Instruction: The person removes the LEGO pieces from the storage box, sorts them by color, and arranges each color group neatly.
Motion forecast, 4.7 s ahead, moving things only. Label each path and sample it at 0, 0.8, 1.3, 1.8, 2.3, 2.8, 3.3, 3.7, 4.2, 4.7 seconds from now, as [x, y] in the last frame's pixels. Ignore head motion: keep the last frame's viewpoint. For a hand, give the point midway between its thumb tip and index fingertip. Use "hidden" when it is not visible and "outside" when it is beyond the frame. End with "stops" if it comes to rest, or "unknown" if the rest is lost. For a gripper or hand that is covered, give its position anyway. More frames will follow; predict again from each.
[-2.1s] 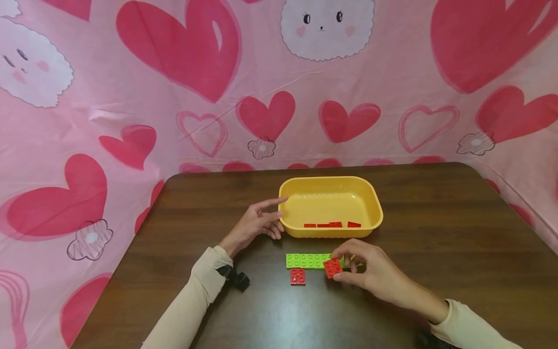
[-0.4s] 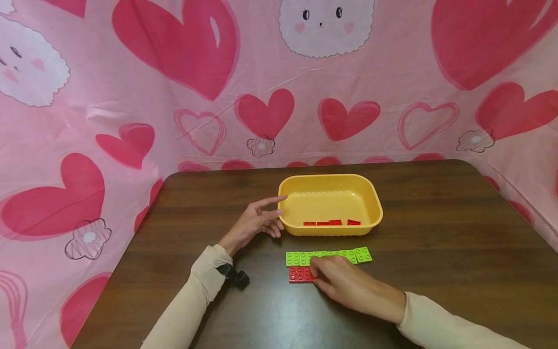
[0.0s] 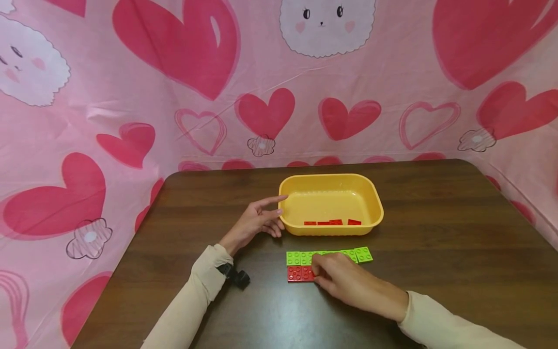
red square LEGO brick: [336, 222] [336, 222] [335, 221] [337, 217] [336, 216] [334, 206] [337, 209] [336, 237] [332, 265] [328, 272]
right hand: [316, 282] [343, 213] [337, 223] [336, 215] [337, 219] [335, 208] [341, 211] [340, 240] [334, 268] [330, 277]

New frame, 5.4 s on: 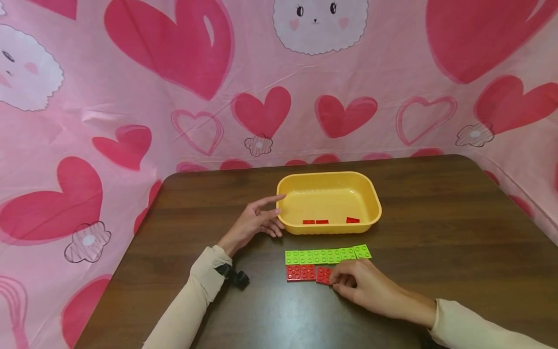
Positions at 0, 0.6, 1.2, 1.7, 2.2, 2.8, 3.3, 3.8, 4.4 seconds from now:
red square LEGO brick: [353, 220] [353, 220] [353, 220] [353, 220] [353, 220] [353, 220] [351, 219] [349, 218] [342, 204]
right hand: [333, 290] [333, 287] [345, 258] [357, 226] [356, 208] [348, 213] [345, 221] [349, 223] [343, 204]

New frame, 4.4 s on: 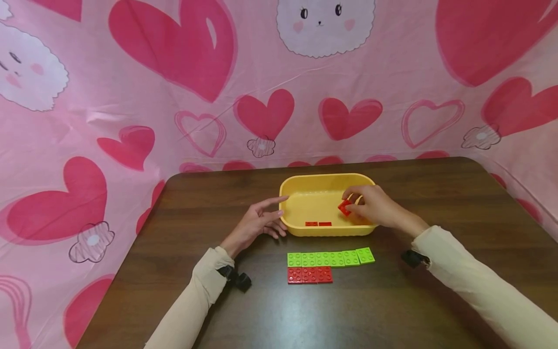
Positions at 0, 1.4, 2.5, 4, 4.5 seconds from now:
red square LEGO brick: [345, 207] [353, 212] [343, 271] stops
right hand: [346, 207] [360, 214] [346, 276] [349, 265] [356, 238]

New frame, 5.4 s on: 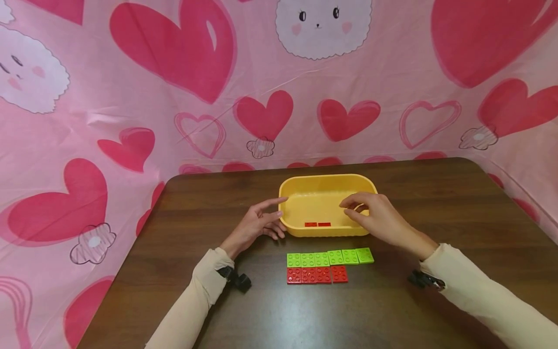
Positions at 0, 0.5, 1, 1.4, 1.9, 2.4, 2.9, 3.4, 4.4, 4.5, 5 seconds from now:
red square LEGO brick: [324, 225] [324, 225] [324, 225] [325, 224] [325, 224] [328, 221] [338, 211] [350, 210] [360, 259] [361, 263] [363, 275]
right hand: [344, 211] [326, 216] [318, 222] [325, 226] [326, 226] [327, 219] [339, 211] [355, 211] [364, 263] [362, 267] [362, 281]

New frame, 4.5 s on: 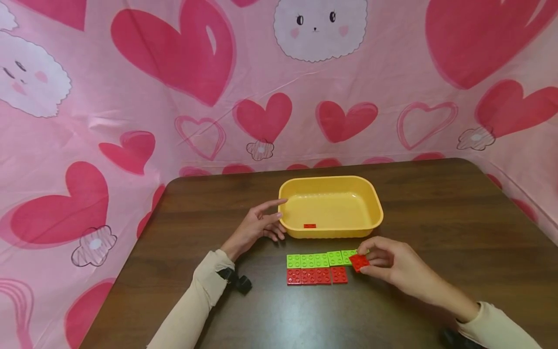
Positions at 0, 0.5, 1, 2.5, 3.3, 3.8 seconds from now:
red square LEGO brick: [359, 263] [361, 275] [353, 276] stops
right hand: [361, 267] [361, 281] [357, 285] [355, 251] [344, 225] [331, 221]

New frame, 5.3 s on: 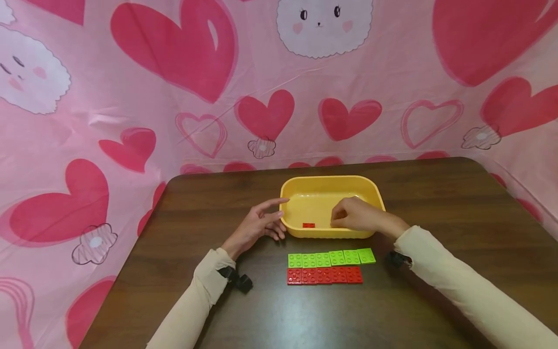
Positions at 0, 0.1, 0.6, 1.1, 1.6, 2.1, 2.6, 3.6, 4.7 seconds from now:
red square LEGO brick: [309, 225] [309, 225] [309, 225] [309, 225] [313, 221] [317, 210] [328, 204] [367, 237] [375, 274]
right hand: [332, 229] [338, 229] [308, 227] [311, 228] [311, 227] [313, 212] [327, 203] [370, 238] [378, 278]

